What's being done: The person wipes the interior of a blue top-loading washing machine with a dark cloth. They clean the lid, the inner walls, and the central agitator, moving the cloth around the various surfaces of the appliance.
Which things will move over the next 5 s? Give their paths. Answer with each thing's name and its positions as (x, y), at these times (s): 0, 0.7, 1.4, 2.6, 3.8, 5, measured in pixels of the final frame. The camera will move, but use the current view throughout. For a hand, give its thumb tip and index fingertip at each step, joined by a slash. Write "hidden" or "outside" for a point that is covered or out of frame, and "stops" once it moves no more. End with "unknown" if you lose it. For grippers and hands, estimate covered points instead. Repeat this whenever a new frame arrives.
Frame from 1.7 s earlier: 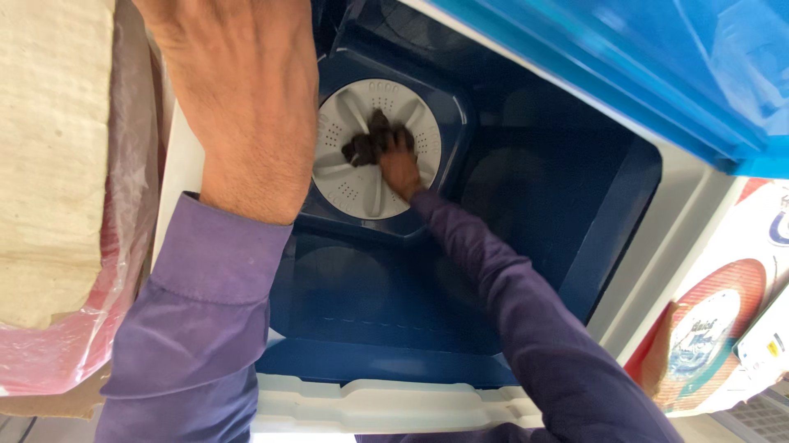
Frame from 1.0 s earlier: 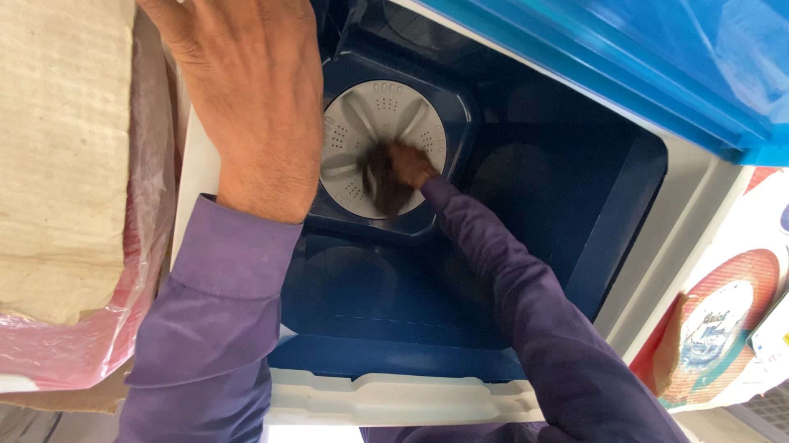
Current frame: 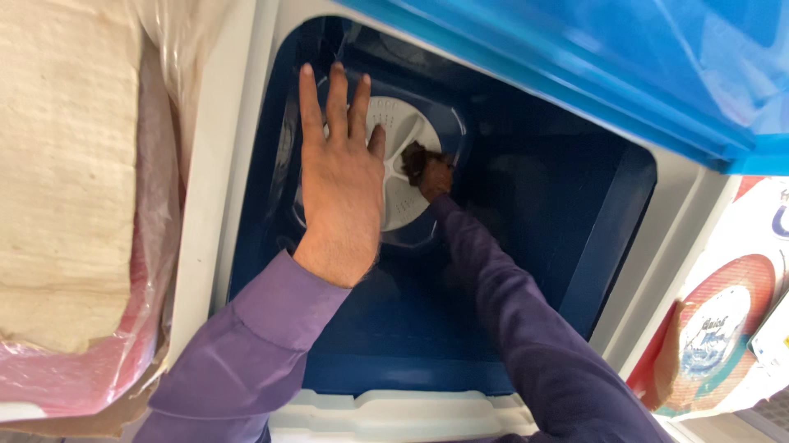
dark grey cloth: (418, 161) (382, 109) (382, 143) (366, 210) (364, 148) (422, 109)
left hand: (320, 192)/(378, 121) (344, 210)/(380, 130) (344, 213)/(375, 145) (345, 197)/(380, 142) (354, 205)/(388, 133) (348, 186)/(353, 116)
right hand: (414, 173)/(422, 150) (388, 148)/(376, 123) (387, 176)/(377, 150) (374, 224)/(364, 210) (340, 179)/(348, 161) (419, 112)/(446, 90)

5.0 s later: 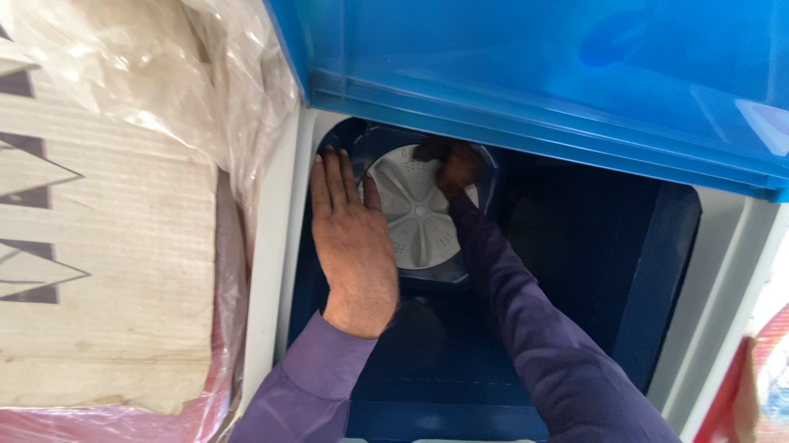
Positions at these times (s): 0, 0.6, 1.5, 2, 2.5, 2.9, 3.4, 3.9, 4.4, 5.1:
dark grey cloth: (438, 151) (453, 197) (474, 258) (397, 284) (352, 131) (350, 133) (385, 131) (379, 119) (373, 131) (464, 147)
left hand: (367, 236)/(366, 176) (368, 235)/(365, 177) (366, 230)/(370, 182) (367, 221)/(361, 178) (366, 228)/(360, 176) (366, 234)/(354, 185) (375, 234)/(359, 177) (375, 245)/(360, 187) (373, 248)/(366, 180) (376, 253)/(359, 184)
right hand: (435, 154)/(458, 132) (347, 246)/(343, 229) (461, 288)/(465, 281) (370, 277)/(360, 270) (357, 138)/(351, 133) (353, 139)/(358, 107) (399, 140)/(411, 119) (357, 112)/(360, 108) (367, 132)/(377, 116) (437, 151)/(454, 133)

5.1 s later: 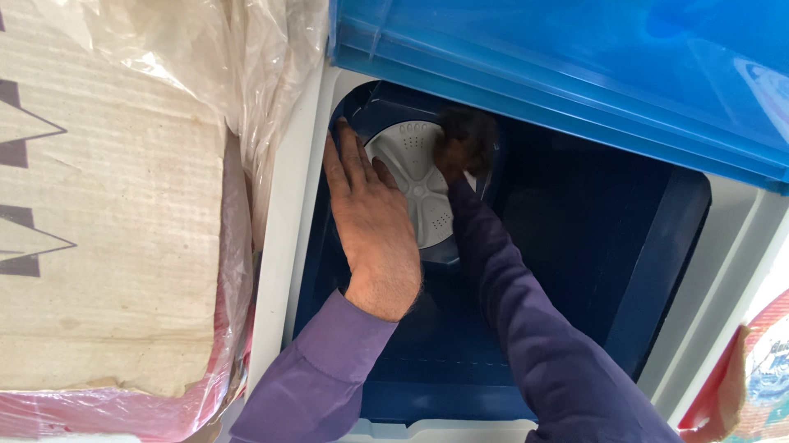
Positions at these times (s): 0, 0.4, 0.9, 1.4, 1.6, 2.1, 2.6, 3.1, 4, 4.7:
dark grey cloth: (470, 133) (382, 126) (422, 192) (456, 250) (460, 230) (436, 253) (425, 288) (458, 385) (539, 298) (549, 305)
left hand: (383, 238)/(370, 164) (389, 224)/(374, 152) (377, 211)/(364, 153) (372, 213)/(363, 155) (369, 220)/(359, 161) (373, 198)/(368, 146) (390, 196)/(376, 159) (498, 360)/(492, 327) (561, 303)/(518, 265) (570, 312)/(531, 277)
right hand: (441, 135)/(460, 118) (365, 178)/(365, 165) (354, 256)/(350, 253) (459, 234)/(461, 234) (464, 206)/(466, 206) (433, 257)/(429, 247) (419, 298)/(407, 289) (468, 404)/(467, 388) (764, 441)/(758, 428) (713, 333)/(715, 321)

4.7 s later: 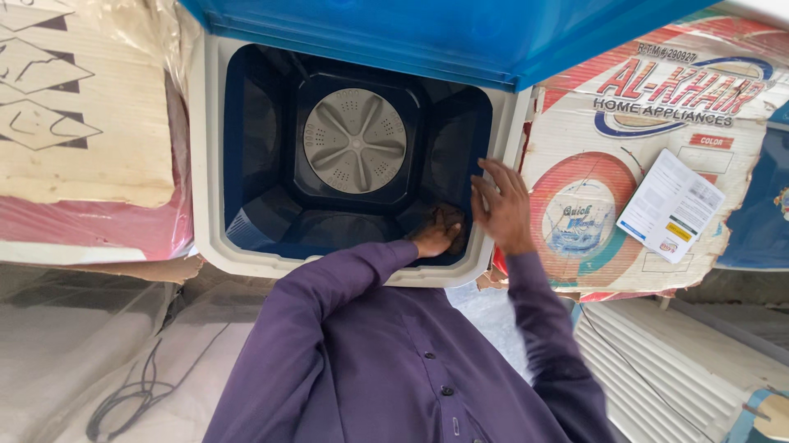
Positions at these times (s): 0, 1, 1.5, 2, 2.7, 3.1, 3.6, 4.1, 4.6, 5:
dark grey cloth: (448, 223) (447, 175) (464, 119) hidden hidden hidden (293, 83) (426, 106) (281, 74) (371, 100)
left hand: (459, 224)/(436, 204) (474, 187)/(474, 162) (476, 109)/(467, 95) (413, 69)/(413, 61) (401, 59)/(408, 55) (419, 75)/(417, 71) (275, 67)/(289, 90) (385, 85)/(406, 72) (266, 67)/(278, 46) (347, 91)/(332, 91)
right hand: (475, 188)/(473, 179) (453, 175)/(445, 140) (449, 169)/(451, 156) (450, 167)/(463, 170) (448, 166)/(463, 172) (447, 163)/(464, 170) (450, 164)/(466, 172) stops

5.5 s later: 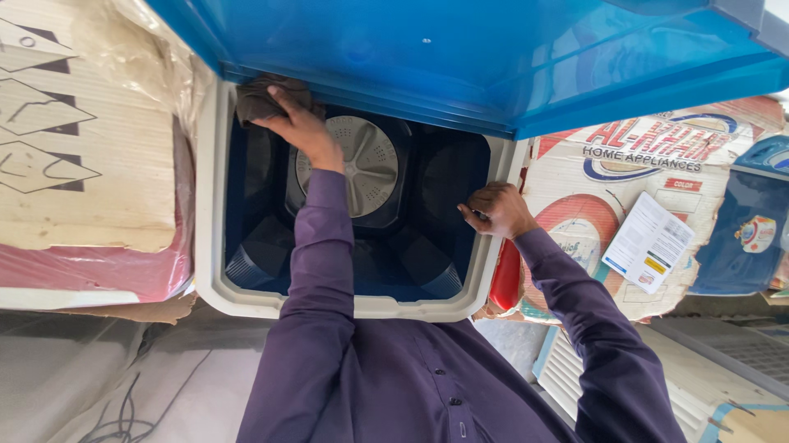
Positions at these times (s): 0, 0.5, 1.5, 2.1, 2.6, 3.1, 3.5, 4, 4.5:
dark grey cloth: (271, 100) (396, 124) (445, 179) (427, 218) (704, 165) (510, 127) (553, 63) (306, 61) outside
left hand: (274, 93)/(251, 111) (400, 117)/(383, 112) (447, 196)/(443, 166) (422, 228)/(428, 188) outside outside outside outside (136, 19)/outside
right hand: (461, 206)/(478, 215) (462, 206)/(480, 215) (476, 209)/(481, 201) (433, 217)/(444, 189) (687, 174)/(782, 167) (490, 137)/(550, 125) (530, 77)/(609, 65) (285, 104)/(247, 46) outside

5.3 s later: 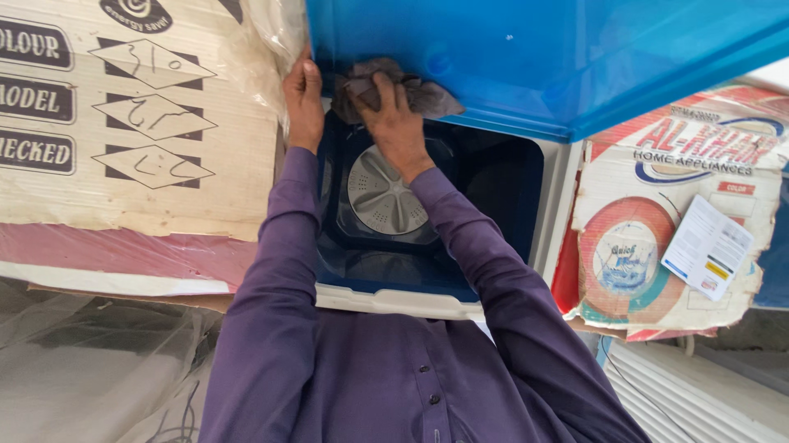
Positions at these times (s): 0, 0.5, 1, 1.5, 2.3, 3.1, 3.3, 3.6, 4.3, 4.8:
dark grey cloth: (390, 92) (542, 124) (475, 96) (540, 54) (555, 129) (380, 98) (378, 107) (334, 199) (330, 168) (342, 184)
left hand: (312, 61)/(314, 39) (340, 89)/(312, 55) (390, 132)/(422, 97) (392, 129)/(424, 98) (396, 136)/(420, 97) (324, 84)/(325, 65) (327, 84)/(325, 67) (328, 82)/(324, 66) (322, 76)/(318, 59) (323, 82)/(319, 67)
right hand: (374, 116)/(349, 92) (527, 156)/(531, 116) (471, 115)/(475, 85) (493, 64)/(500, 18) (546, 132)/(553, 110) (358, 108)/(349, 78) (353, 126)/(343, 90) (344, 229)/(323, 193) (333, 200)/(326, 147) (333, 173)/(328, 166)

